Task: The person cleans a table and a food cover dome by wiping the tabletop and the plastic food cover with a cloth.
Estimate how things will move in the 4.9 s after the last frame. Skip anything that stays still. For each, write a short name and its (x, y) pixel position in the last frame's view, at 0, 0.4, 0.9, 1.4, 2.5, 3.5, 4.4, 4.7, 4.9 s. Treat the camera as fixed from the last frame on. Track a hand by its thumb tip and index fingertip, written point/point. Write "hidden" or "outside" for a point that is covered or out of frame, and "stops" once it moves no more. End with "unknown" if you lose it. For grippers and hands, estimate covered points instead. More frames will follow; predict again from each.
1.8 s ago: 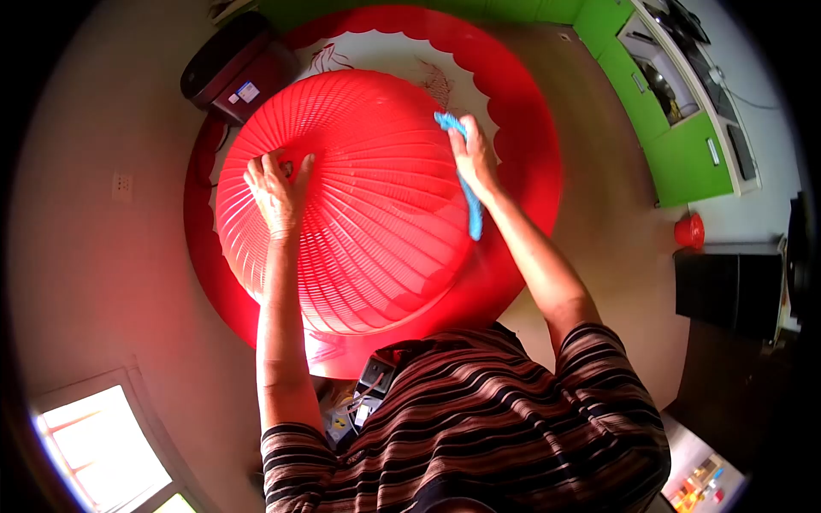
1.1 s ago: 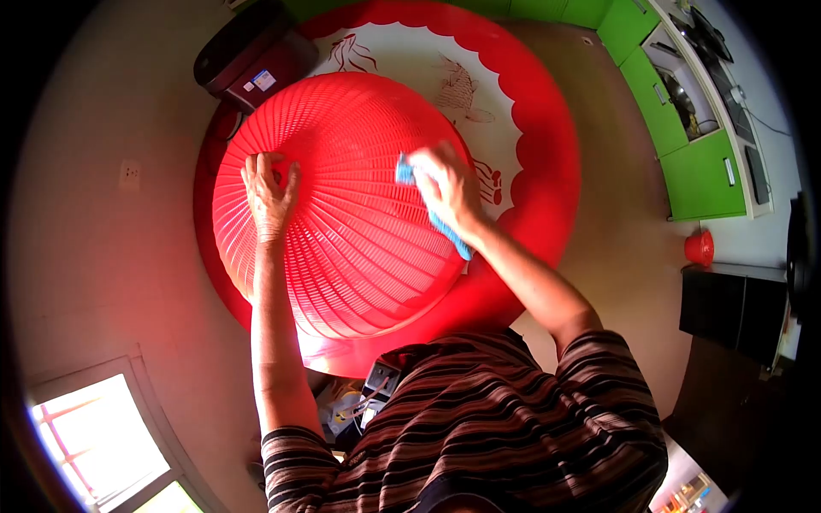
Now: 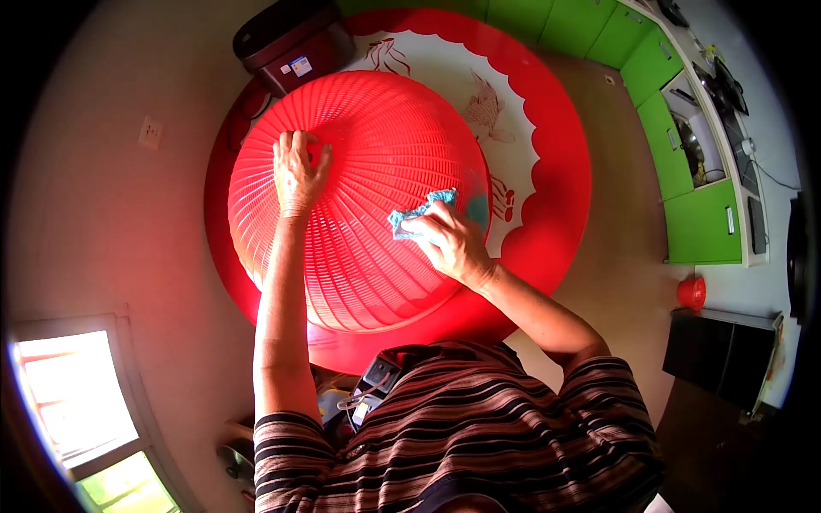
red plastic mesh food cover: (359, 201) (339, 193) (327, 195) (343, 207) (340, 203) (354, 186) (372, 199) (375, 194) (379, 186)
blue cleaning cloth: (430, 212) (394, 144) (371, 109) (415, 209) (403, 139) (407, 108) (464, 289) (487, 265) (492, 208)
left hand: (326, 146)/(313, 142) (325, 146)/(311, 140) (325, 148)/(309, 142) (309, 146)/(311, 141) (306, 144)/(306, 132) (328, 144)/(295, 138) (328, 136)/(307, 131) stops
right hand: (416, 233)/(412, 226) (363, 109)/(359, 99) (336, 84)/(337, 77) (403, 229)/(400, 224) (342, 143)/(343, 135) (386, 64)/(389, 64) (477, 249)/(489, 244) (494, 214)/(502, 206) (493, 160)/(497, 155)

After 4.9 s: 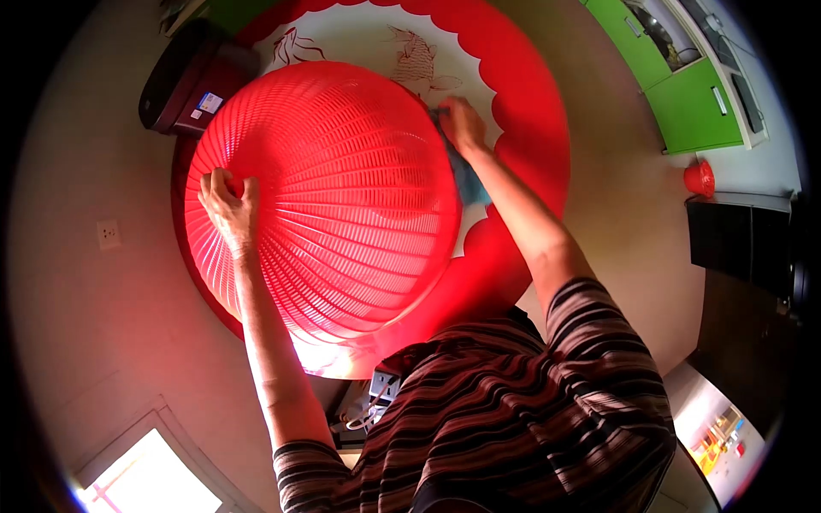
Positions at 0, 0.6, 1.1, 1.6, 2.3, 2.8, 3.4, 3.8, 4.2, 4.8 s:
red plastic mesh food cover: (323, 200) (323, 207) (322, 218) (324, 190) (348, 196) (351, 178) (348, 175) (345, 203) (345, 199) (343, 162)
blue cleaning cloth: (460, 164) (502, 187) (473, 260) (458, 105) (518, 253) (491, 179) (497, 114) (519, 258) (490, 239) (463, 81)
left hand: (246, 180)/(233, 182) (244, 173)/(234, 181) (246, 168)/(234, 170) (241, 184)/(231, 187) (264, 155)/(242, 140) (268, 162)/(247, 145) (262, 162)/(247, 148) (263, 152)/(242, 143) (264, 155)/(242, 142) (263, 164)/(247, 148)
right hand: (442, 113)/(445, 105) (450, 147)/(452, 140) (464, 216)/(469, 210) (398, 76)/(396, 76) (477, 214)/(484, 206) (470, 122)/(468, 116) (435, 82)/(433, 79) (479, 210)/(483, 204) (483, 178)/(483, 173) (395, 58)/(394, 58)

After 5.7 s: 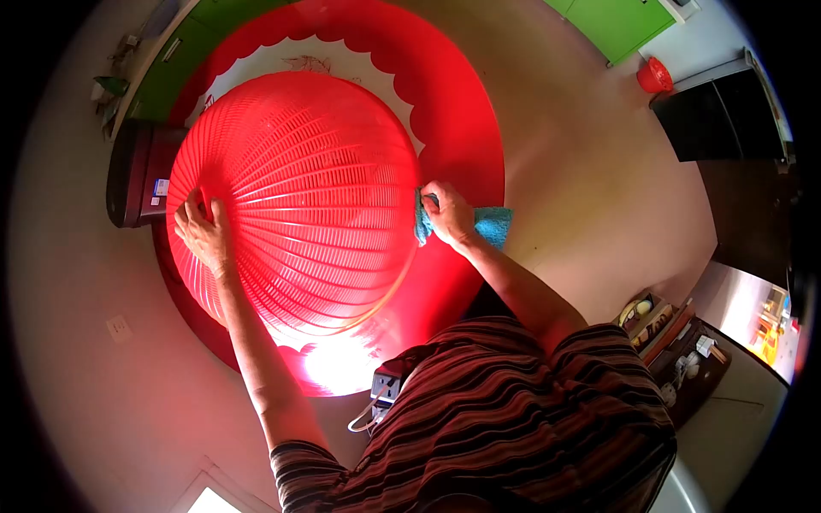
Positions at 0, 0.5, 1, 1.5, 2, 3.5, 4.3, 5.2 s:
red plastic mesh food cover: (293, 205) (280, 178) (283, 183) (291, 211) (279, 196) (295, 214) (286, 189) (288, 206)
blue cleaning cloth: (475, 224) (405, 102) (419, 85) (467, 228) (428, 149) (453, 231) (397, 89) (438, 191)
left hand: (213, 198)/(196, 189) (214, 200)/(196, 188) (208, 196)/(194, 188) (212, 193)/(195, 186) (211, 194)/(195, 189) (214, 205)/(206, 201) stops
right hand: (426, 199)/(427, 193) (352, 77)/(350, 78) (354, 81)/(352, 80) (424, 195)/(424, 189) (389, 103)/(385, 100) (421, 187)/(421, 183) (332, 81)/(331, 80) (404, 141)/(404, 136)

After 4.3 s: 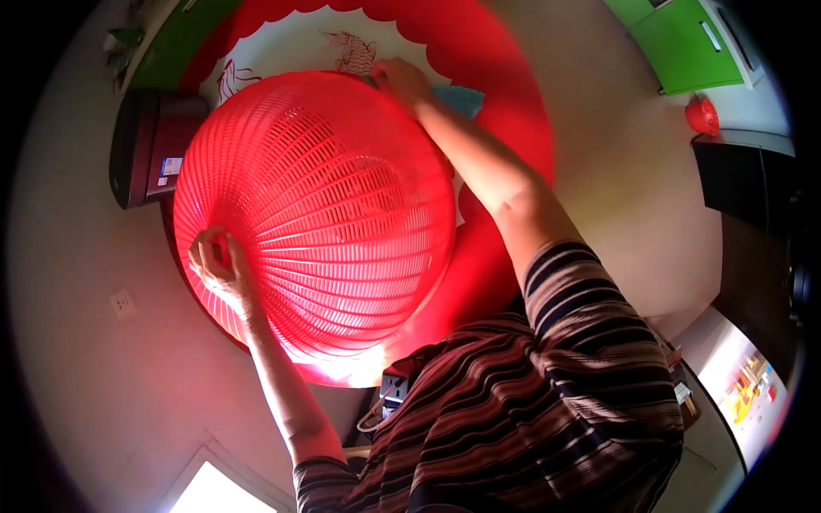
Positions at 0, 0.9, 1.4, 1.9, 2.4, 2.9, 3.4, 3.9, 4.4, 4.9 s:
red plastic mesh food cover: (314, 217) (315, 235) (311, 211) (316, 237) (317, 247) (306, 210) (311, 214) (319, 227) (314, 208) (304, 192)
blue cleaning cloth: (450, 100) (475, 228) (449, 101) (502, 193) (479, 278) (440, 125) (452, 95) (504, 265) (469, 189) (423, 70)
left hand: (228, 237)/(221, 229) (230, 231)/(221, 227) (226, 234)/(219, 228) (227, 231)/(217, 227) (227, 228)/(219, 223) (226, 235)/(219, 229) (226, 239)/(220, 229) (229, 220)/(211, 210) (230, 219)/(213, 213) (221, 219)/(212, 212)
right hand: (376, 76)/(374, 74) (450, 168)/(450, 161) (374, 75)/(369, 73) (443, 159)/(442, 151) (456, 232)/(457, 225) (381, 82)/(381, 79) (375, 85)/(375, 79) (450, 241)/(455, 233) (437, 127)/(436, 121) (349, 65)/(345, 63)

